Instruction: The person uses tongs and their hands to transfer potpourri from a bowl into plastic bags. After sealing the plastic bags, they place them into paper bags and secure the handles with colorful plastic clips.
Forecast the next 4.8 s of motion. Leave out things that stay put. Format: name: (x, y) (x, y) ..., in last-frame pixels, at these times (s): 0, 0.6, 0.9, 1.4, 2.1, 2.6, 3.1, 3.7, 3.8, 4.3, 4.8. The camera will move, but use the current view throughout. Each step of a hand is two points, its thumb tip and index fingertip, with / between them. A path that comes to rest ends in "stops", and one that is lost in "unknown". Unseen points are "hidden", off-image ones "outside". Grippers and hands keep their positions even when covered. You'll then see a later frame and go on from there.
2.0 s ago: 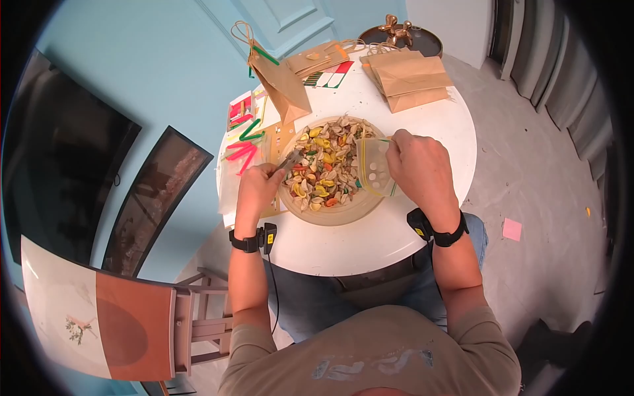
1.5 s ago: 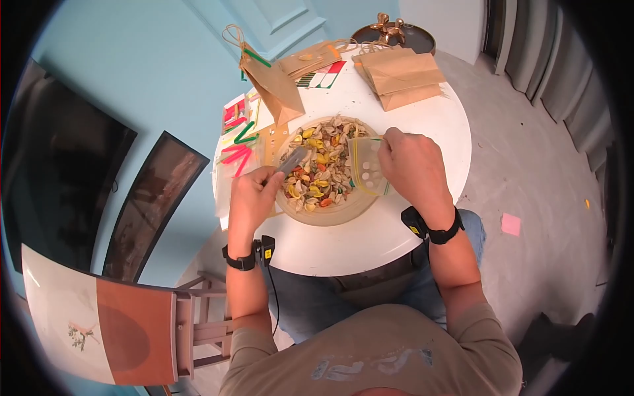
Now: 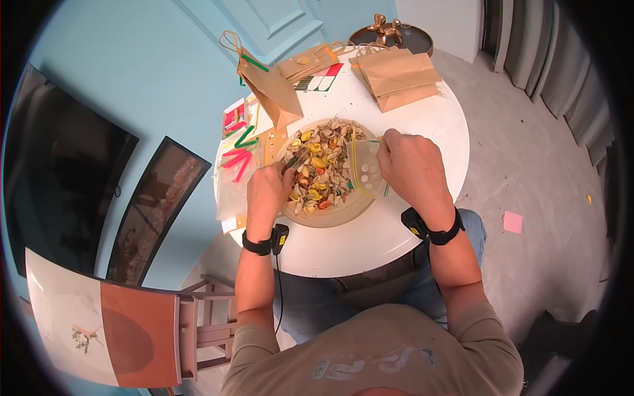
metal tongs: (292, 163) (311, 166) (354, 176) (280, 165) (284, 164) (320, 175) (336, 172) (275, 178) (278, 181) (283, 181) (288, 171)
left hand: (291, 170)/(284, 174) (303, 178)/(296, 174) (351, 194)/(342, 181) (287, 176)/(275, 173) (284, 170)/(278, 173) (310, 185)/(303, 179) (336, 190)/(325, 174) (280, 189)/(269, 189) (283, 188)/(272, 188) (283, 186)/(277, 188) (282, 179)/(276, 185)

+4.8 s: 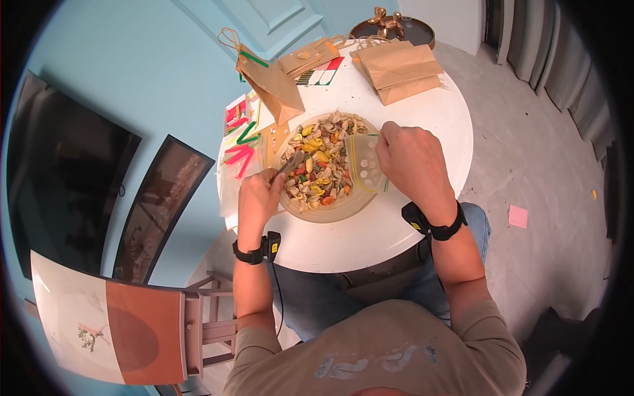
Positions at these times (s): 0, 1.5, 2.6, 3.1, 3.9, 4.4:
metal tongs: (289, 166) (295, 171) (333, 160) (277, 181) (281, 177) (281, 171)
clear zip bag with yellow seal: (368, 162) (367, 162) (372, 161) (361, 165) (353, 169) (355, 168)
left hand: (283, 175)/(277, 180) (291, 181)/(285, 182) (326, 178)/(316, 162) (278, 194)/(270, 192) (278, 185)/(272, 186) (277, 182)/(271, 185)
right hand: (387, 141)/(392, 144) (385, 143)/(391, 144) (392, 141)/(396, 144) (376, 144)/(385, 151) (369, 148)/(376, 153) (368, 147)/(378, 154)

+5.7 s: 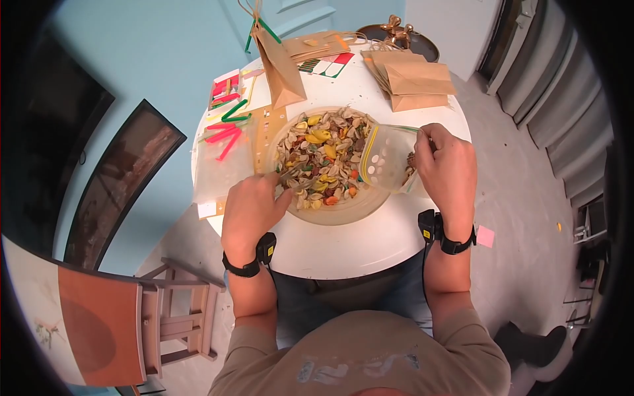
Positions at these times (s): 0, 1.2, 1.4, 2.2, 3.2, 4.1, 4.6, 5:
metal tongs: (291, 179) (310, 168) (317, 160) (317, 164) (323, 176) (371, 161) (326, 155) (306, 153)
clear zip bag with yellow seal: (390, 158) (390, 162) (384, 164) (397, 159) (401, 161) (379, 169) (440, 151) (433, 155)
left hand: (289, 193)/(278, 183) (297, 176)/(286, 177) (304, 172)/(293, 170) (312, 185)/(299, 167) (330, 183)/(315, 187) (361, 177)/(350, 165) (319, 174)/(306, 156) (301, 166)/(286, 157)
right hand: (423, 135)/(423, 139) (418, 140)/(419, 145) (404, 140)/(409, 147) (422, 137)/(424, 147) (428, 137)/(430, 149) (396, 148)/(398, 154) (475, 127)/(468, 127) (462, 126)/(456, 124)

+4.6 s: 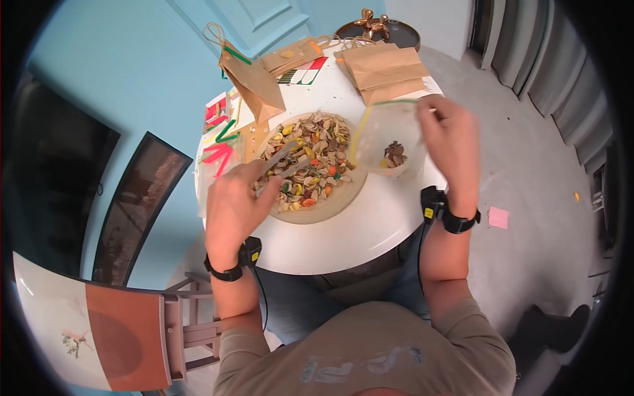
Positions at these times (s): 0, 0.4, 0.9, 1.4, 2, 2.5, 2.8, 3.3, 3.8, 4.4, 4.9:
metal tongs: (280, 162) (272, 162) (283, 163) (289, 163) (273, 167) (309, 173) (284, 203) (306, 181) (257, 146) (272, 155) (260, 175)
clear zip bag with yellow seal: (388, 139) (382, 144) (359, 151) (360, 151) (350, 158) (347, 158) (359, 152) (366, 147) (362, 149) (361, 150) (357, 154)
left hand: (276, 179)/(264, 167) (268, 175)/(257, 169) (283, 175)/(273, 166) (285, 173)/(276, 173) (263, 177)/(257, 175) (307, 191)/(298, 174) (291, 212)/(283, 198) (307, 194)/(295, 184) (258, 157)/(248, 160) (261, 161)/(255, 165) (256, 180)/(249, 186)
right hand: (421, 106)/(417, 107) (406, 108)/(404, 107) (379, 116)/(381, 122) (382, 116)/(383, 123) (362, 126)/(366, 134) (363, 126)/(368, 134) (381, 118)/(383, 125) (392, 113)/(392, 114) (390, 115)/(390, 118) (386, 115)/(387, 119) (380, 118)/(381, 120)

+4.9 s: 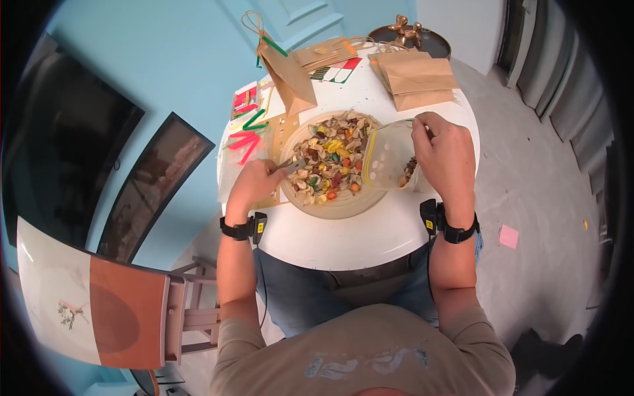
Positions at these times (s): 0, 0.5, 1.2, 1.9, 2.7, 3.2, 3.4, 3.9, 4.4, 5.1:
metal tongs: (288, 166) (280, 182) (293, 181) (347, 166) (286, 193) (287, 191) (285, 186) (347, 167) (287, 181) (289, 180)
clear zip bag with yellow seal: (392, 155) (386, 157) (384, 158) (370, 164) stops
left hand: (284, 171)/(275, 176) (274, 189)/(266, 193) (287, 186)/(283, 186) (331, 177)/(322, 168) (281, 203)/(274, 195) (285, 199)/(279, 193) (279, 194)/(272, 185) (330, 179)/(324, 165) (283, 190)/(274, 186) (281, 185)/(277, 187)
right hand: (418, 123)/(418, 126) (412, 125)/(412, 128) (411, 126)/(411, 130) (386, 135)/(391, 144) stops

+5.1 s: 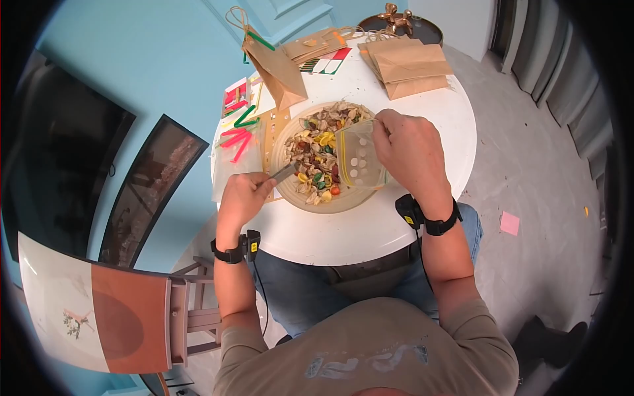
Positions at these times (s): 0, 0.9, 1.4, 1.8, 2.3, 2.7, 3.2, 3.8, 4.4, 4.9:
metal tongs: (280, 175) (284, 155) (275, 170) (278, 171) (277, 169) (329, 158) (299, 183) (285, 192) (284, 193) (294, 175)
left hand: (272, 181)/(269, 183) (279, 169)/(270, 163) (276, 181)/(265, 175) (276, 179)/(269, 175) (271, 176)/(266, 175) (314, 170)/(308, 162) (294, 199)/(283, 179) (285, 205)/(274, 194) (285, 197)/(278, 194) (282, 185)/(275, 178)

